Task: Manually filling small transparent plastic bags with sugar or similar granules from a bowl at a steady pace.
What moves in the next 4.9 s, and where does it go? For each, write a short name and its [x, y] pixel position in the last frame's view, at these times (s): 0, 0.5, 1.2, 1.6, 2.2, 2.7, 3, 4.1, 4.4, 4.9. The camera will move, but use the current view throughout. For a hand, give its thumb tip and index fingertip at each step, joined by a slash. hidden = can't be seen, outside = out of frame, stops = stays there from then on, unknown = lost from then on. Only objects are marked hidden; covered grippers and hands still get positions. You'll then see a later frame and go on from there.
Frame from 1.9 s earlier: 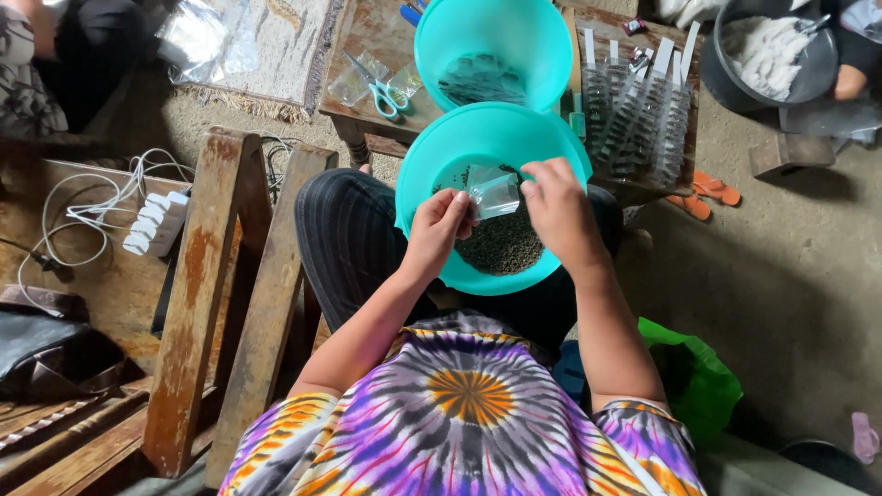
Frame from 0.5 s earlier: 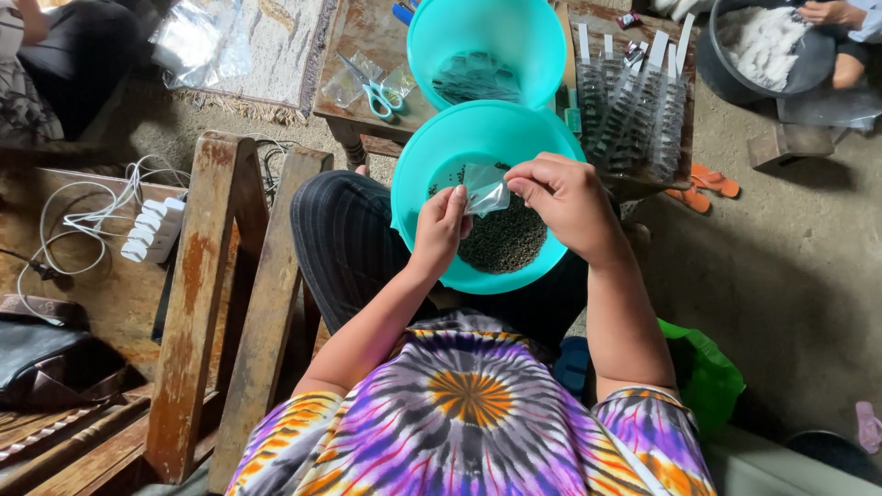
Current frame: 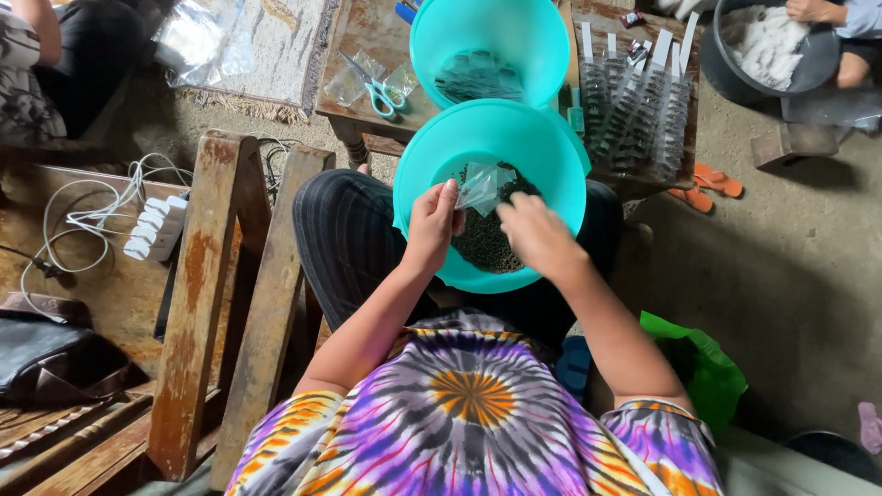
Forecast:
small clear plastic bag: [477, 194] [483, 196] [495, 193] [494, 188] [496, 187] [505, 187] [506, 187] [513, 183] [511, 177] [508, 186]
left hand: [452, 180]/[462, 208] [458, 183]/[467, 207] [469, 183]/[479, 207] [478, 192]/[489, 190] [500, 194]/[497, 189] [511, 198]/[504, 168] [512, 205]/[508, 158] [505, 200]/[506, 152] [496, 197]/[502, 147] [495, 206]/[491, 151]
right hand: [504, 230]/[503, 216] [519, 219]/[519, 219] [523, 178]/[523, 164] [506, 186]/[511, 186] [505, 193]/[507, 192] [515, 191]/[517, 198] [519, 191]/[523, 200] [525, 190]/[524, 204] [510, 202]/[509, 200] [499, 209]/[497, 203]

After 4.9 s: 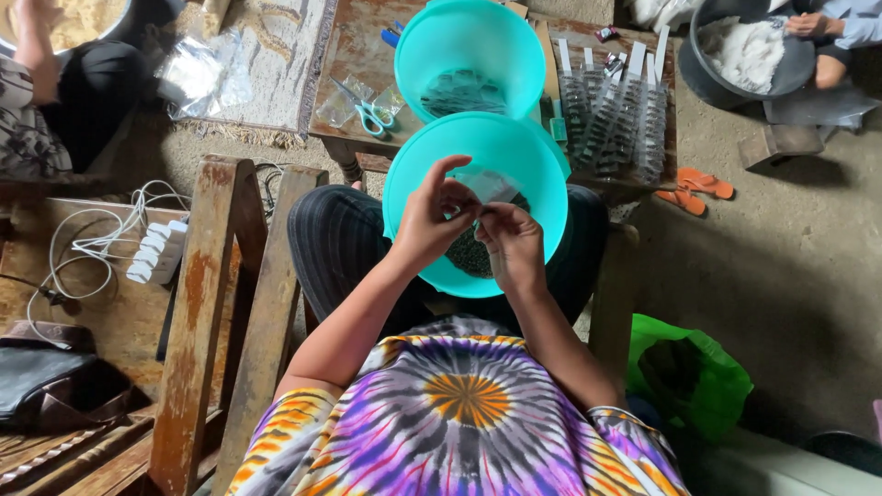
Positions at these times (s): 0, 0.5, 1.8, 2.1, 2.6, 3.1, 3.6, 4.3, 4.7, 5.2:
small clear plastic bag: [491, 192] [485, 194] [480, 198] [479, 195] [478, 195] [476, 196] [481, 194] [490, 185] [491, 180] [475, 171]
left hand: [478, 210]/[471, 158] [470, 215]/[472, 175] [462, 223]/[463, 195] [465, 228]/[465, 199] [467, 235]/[469, 207] [471, 231]/[468, 203] [478, 201]/[475, 180] [481, 194]/[473, 153] [475, 192]/[470, 145] [472, 185]/[469, 146]
right hand: [484, 215]/[483, 210] [478, 216]/[480, 217] [472, 218]/[461, 216] [473, 219]/[462, 209] [483, 213]/[472, 206] [502, 207]/[488, 204] [490, 192]/[493, 195] [493, 194]/[498, 196] [501, 172]/[505, 170] [483, 161]/[480, 151]

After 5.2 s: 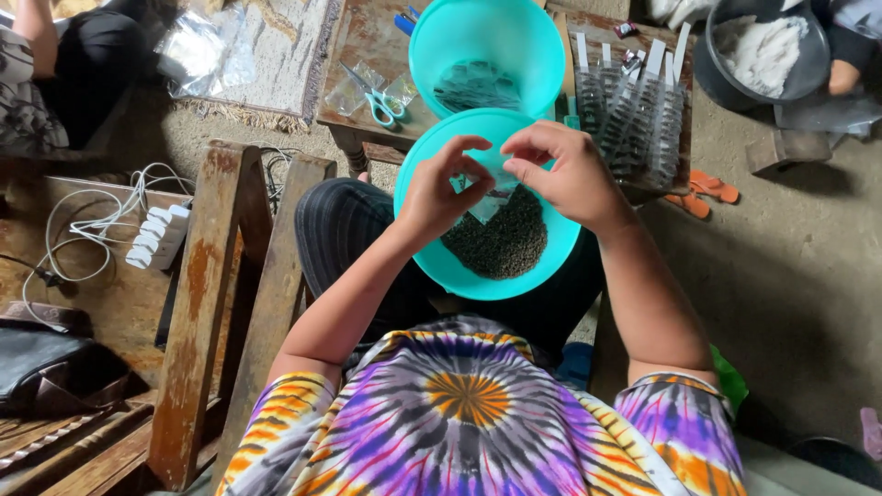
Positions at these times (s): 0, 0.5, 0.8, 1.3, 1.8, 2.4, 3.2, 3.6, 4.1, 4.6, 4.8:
small clear plastic bag: [496, 172] [534, 33] [508, 41] [473, 70] hidden hidden hidden hidden hidden hidden hidden
small clear plastic bag: hidden hidden hidden hidden hidden hidden hidden [484, 182] [481, 182] [491, 197] [497, 203]
left hand: [490, 186]/[491, 146] [454, 146]/[454, 119] [431, 126]/[429, 109] [426, 138]/[428, 123] [424, 142]/[428, 123] [442, 177]/[446, 160] [448, 187]/[450, 168] [450, 188]/[453, 168] [476, 194]/[473, 176] [480, 199]/[479, 202] [484, 204]/[482, 213]
right hand: [505, 163]/[503, 152] [544, 22]/[541, 22] [522, 30]/[523, 37] [479, 64]/[487, 63] [514, 41]/[510, 24] [496, 176]/[491, 189] [493, 175]/[490, 184] [502, 165]/[504, 178] [495, 182]/[505, 184] [503, 198]/[505, 204] [510, 204]/[513, 218]

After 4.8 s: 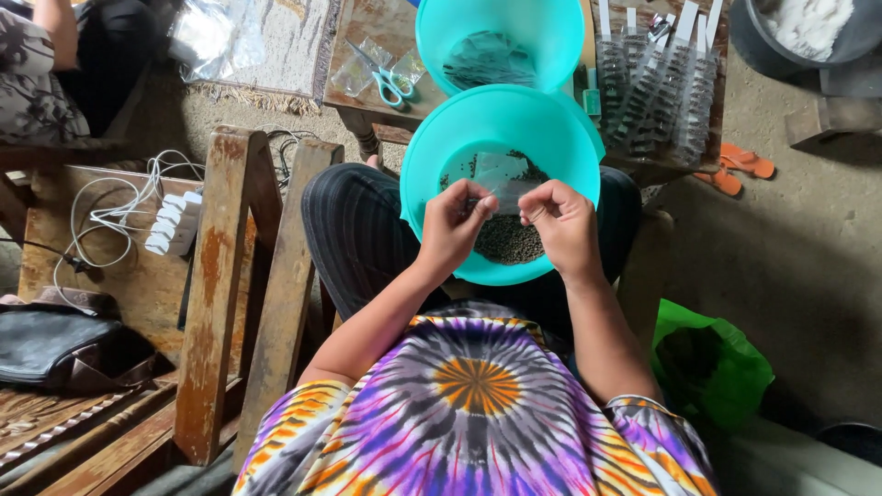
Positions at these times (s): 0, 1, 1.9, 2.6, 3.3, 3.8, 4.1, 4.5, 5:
small clear plastic bag: [506, 194] [491, 184] stops
left hand: [492, 195]/[490, 205] [470, 184]/[474, 191] [472, 181]/[483, 190] [468, 179]/[479, 187] [470, 180]/[481, 187] [478, 185]/[488, 191] [478, 186]/[488, 192] [469, 184]/[479, 190] [470, 184]/[480, 189]
right hand: [519, 195]/[522, 209] [516, 192]/[507, 189] [534, 203]/[543, 201] [521, 191]/[511, 175] [529, 235]/[537, 230] [541, 181]/[549, 179] [543, 166]/[538, 146] [503, 244]/[507, 230] [532, 235]/[536, 229]

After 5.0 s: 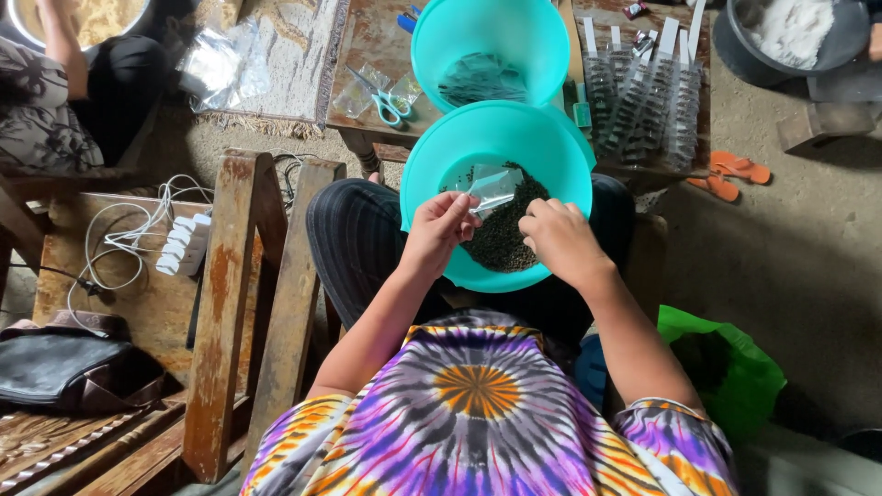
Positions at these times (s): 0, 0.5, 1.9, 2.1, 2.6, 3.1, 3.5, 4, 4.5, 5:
small clear plastic bag: [492, 193] [501, 195] [484, 198] [483, 199] [482, 200] [476, 207] [474, 207] [477, 202] stops
left hand: [466, 195]/[476, 201] [475, 198]/[485, 203] [457, 204]/[472, 210] stops
right hand: [529, 243]/[532, 237] [520, 190]/[522, 183] [509, 250]/[525, 245] [524, 243]/[526, 250] [507, 255]/[521, 239] [506, 252]/[518, 239] [517, 236]/[520, 245] [509, 236]/[509, 243] [510, 238]/[516, 246] [499, 244]/[506, 232]

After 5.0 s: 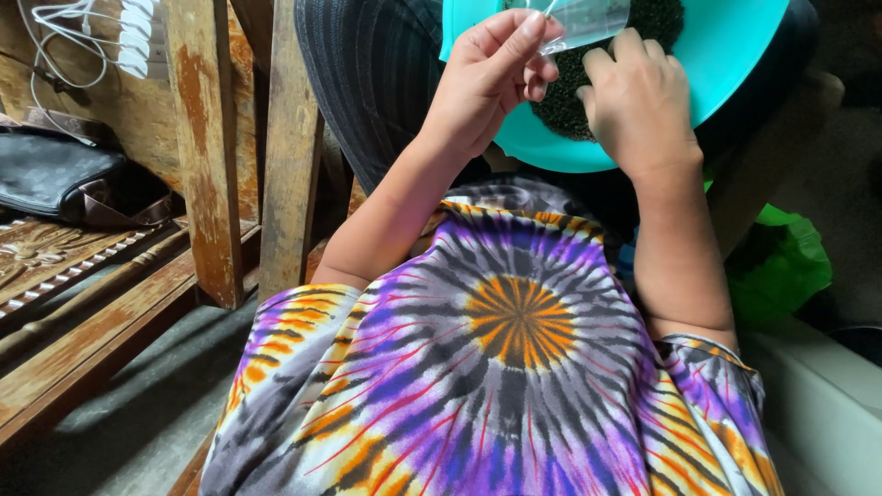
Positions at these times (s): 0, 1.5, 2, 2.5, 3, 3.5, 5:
small clear plastic bag: [587, 22] [592, 21] [584, 14] [584, 33] [574, 25] [565, 28] [604, 50]
left hand: [538, 22]/[560, 37] [547, 27]/[568, 42] [537, 23]/[560, 35] [540, 38]/[557, 46] [531, 32]/[550, 40] [526, 31]/[552, 40] [558, 65]/[580, 65]
right hand: [582, 93]/[599, 76] [586, 85]/[602, 76] [597, 66]/[612, 72] [597, 84]/[608, 92] [593, 91]/[604, 97] [616, 72]/[621, 71] [672, 47]/[664, 17]

